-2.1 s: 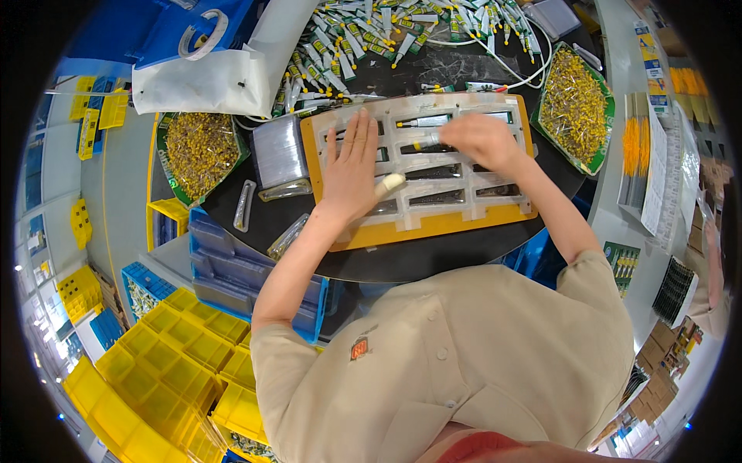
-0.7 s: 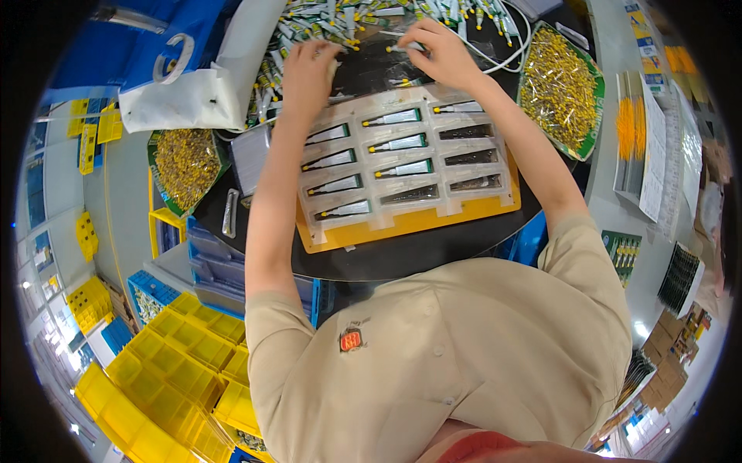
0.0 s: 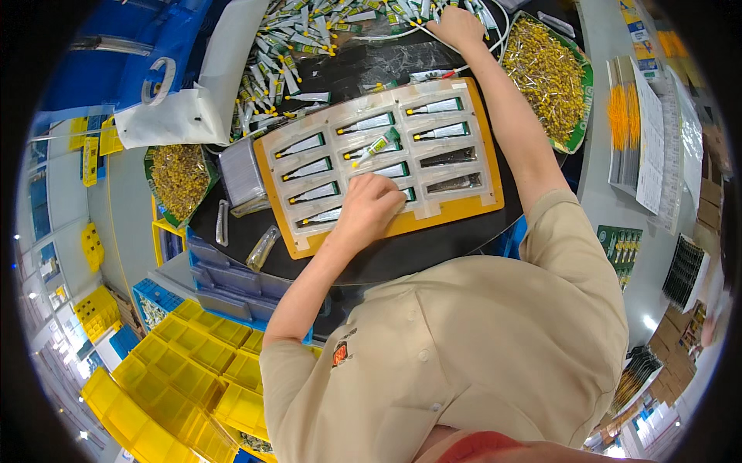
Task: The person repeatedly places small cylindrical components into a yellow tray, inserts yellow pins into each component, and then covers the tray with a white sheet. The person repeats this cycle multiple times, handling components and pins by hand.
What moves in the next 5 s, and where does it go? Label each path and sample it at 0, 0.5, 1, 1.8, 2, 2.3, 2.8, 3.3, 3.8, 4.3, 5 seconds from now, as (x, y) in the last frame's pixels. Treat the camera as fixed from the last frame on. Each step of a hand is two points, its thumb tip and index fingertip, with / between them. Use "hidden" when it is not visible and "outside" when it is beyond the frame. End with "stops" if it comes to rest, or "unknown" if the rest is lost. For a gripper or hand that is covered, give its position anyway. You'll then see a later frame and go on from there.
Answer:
small tube with yellow cap: (377, 146) (379, 142) (460, 179) (456, 184) stops
small tube with yellow cap: (438, 20) (447, 158) stops
bunch of yellow pins: hidden hidden hidden (524, 72) (534, 80) (549, 81) (526, 61) (461, 89) (314, 132) (372, 130) (410, 171)
left hand: (396, 208)/(403, 198) (366, 150)/(380, 135) (452, 183)/(456, 176) (400, 139)/(393, 99) (525, 78)/(532, 51) (537, 85)/(544, 65) (541, 82)/(542, 60) (443, 102)/(450, 91) (300, 148)/(302, 139) (360, 145)/(363, 137) (396, 187)/(401, 175)
right hand: (438, 22)/(444, 22) (461, 157)/(460, 149) (519, 66)/(511, 45) (525, 79)/(520, 66) (538, 85)/(536, 77) (551, 85)/(550, 74) (569, 77)/(567, 72) (460, 85)/(455, 79) (390, 119)/(387, 112) (427, 127)/(418, 116) (420, 173)/(415, 164)

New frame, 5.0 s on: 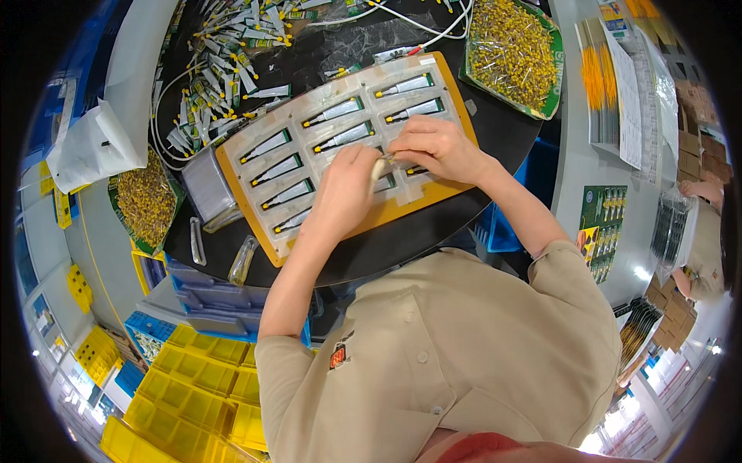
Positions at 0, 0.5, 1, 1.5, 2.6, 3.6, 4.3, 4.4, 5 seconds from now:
bunch of yellow pins: (385, 155) (268, 133) (263, 150) (314, 216) (299, 184) (418, 170) (402, 218) (403, 218) (120, 231)
left hand: (373, 174)/(377, 160) (260, 138)/(259, 128) (260, 163)/(257, 154) (306, 226)/(304, 214) (290, 197)/(289, 188) (408, 180)/(414, 170) (384, 222)/(388, 216) (383, 222)/(387, 215) (117, 230)/(116, 230)
right hand: (397, 156)/(391, 147) (442, 110)/(438, 101) (413, 131)/(406, 123) (289, 143)/(280, 136) (396, 181)/(386, 177) (443, 174)/(436, 159) (436, 126)/(436, 116) (429, 118)/(430, 110) (616, 88)/(622, 90)

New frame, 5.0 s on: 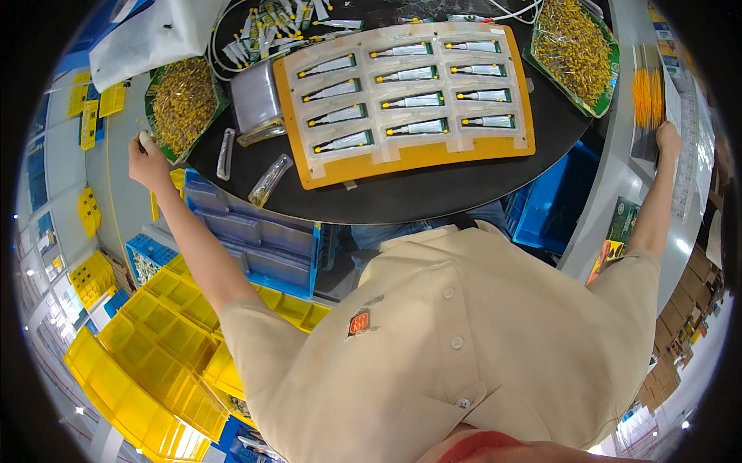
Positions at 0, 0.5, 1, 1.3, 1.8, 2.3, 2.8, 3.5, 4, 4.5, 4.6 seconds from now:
yellow slotted tray: hidden hidden hidden hidden outside (498, 63) (409, 97) stops
white printed sheet: (670, 110) (577, 76) (413, 121) (408, 120) (259, 119) (259, 119) hidden hidden hidden hidden hidden
white printed sheet: hidden hidden hidden hidden outside (520, 80) (408, 123) (668, 175) (610, 245) (631, 246) (631, 246)
round black turntable: (388, 23) (388, 23) (388, 23) (388, 23) (395, 1) outside outside (388, 10) stops
stack of clear plastic blisters: hidden hidden hidden hidden hidden hidden hidden (261, 149) (253, 168) (429, 168) (415, 160)
left hand: (144, 131)/(143, 133) (175, 123)/(152, 122) (389, 106)/(375, 65) (386, 106)/(371, 68) (365, 145)/(358, 112) (374, 218)/(367, 201) (247, 192)/(259, 191) (268, 159)/(258, 149) (256, 169)/(250, 166) (431, 176)/(423, 143) (421, 168)/(408, 136)
right hand: (662, 120)/(667, 124) (623, 165)/(623, 136) (462, 211)/(447, 199) (597, 109)/(584, 100) (481, 218)/(480, 215) (529, 76)/(532, 53) (459, 108)/(448, 80) (678, 262)/(683, 260) (604, 296)/(601, 301) (456, 177)/(453, 160) (437, 167)/(435, 152)

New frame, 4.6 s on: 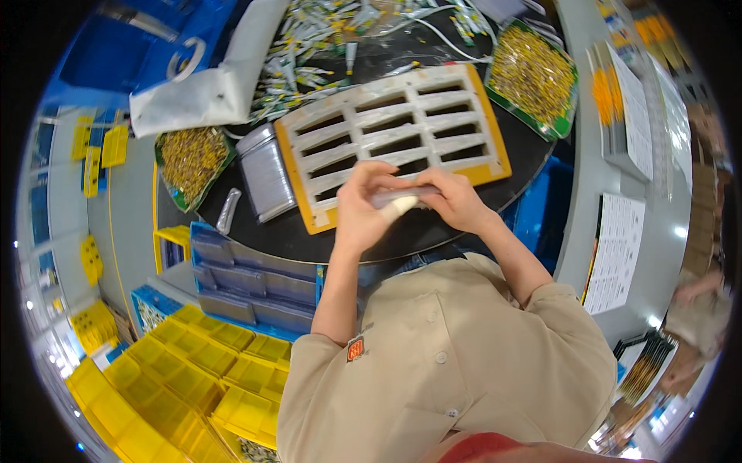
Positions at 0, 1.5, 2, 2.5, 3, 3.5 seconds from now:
stack of clear plastic blisters: (401, 197) (359, 233) (371, 162) (403, 203) (415, 161) (449, 170)
clear plastic blister: hidden hidden (381, 137) (392, 147) stops
clear plastic blister: hidden hidden hidden hidden (428, 140) (438, 91)
left hand: (407, 202)/(393, 175) (357, 210)/(356, 217) (372, 143)/(373, 153) (399, 186)/(398, 191) (419, 145)/(418, 154) (448, 149)/(446, 158)
right hand: (422, 201)/(419, 188) (350, 189)/(351, 179) (386, 132)/(379, 121) (404, 145)/(404, 136) (428, 136)/(423, 126) (450, 112)/(451, 104)

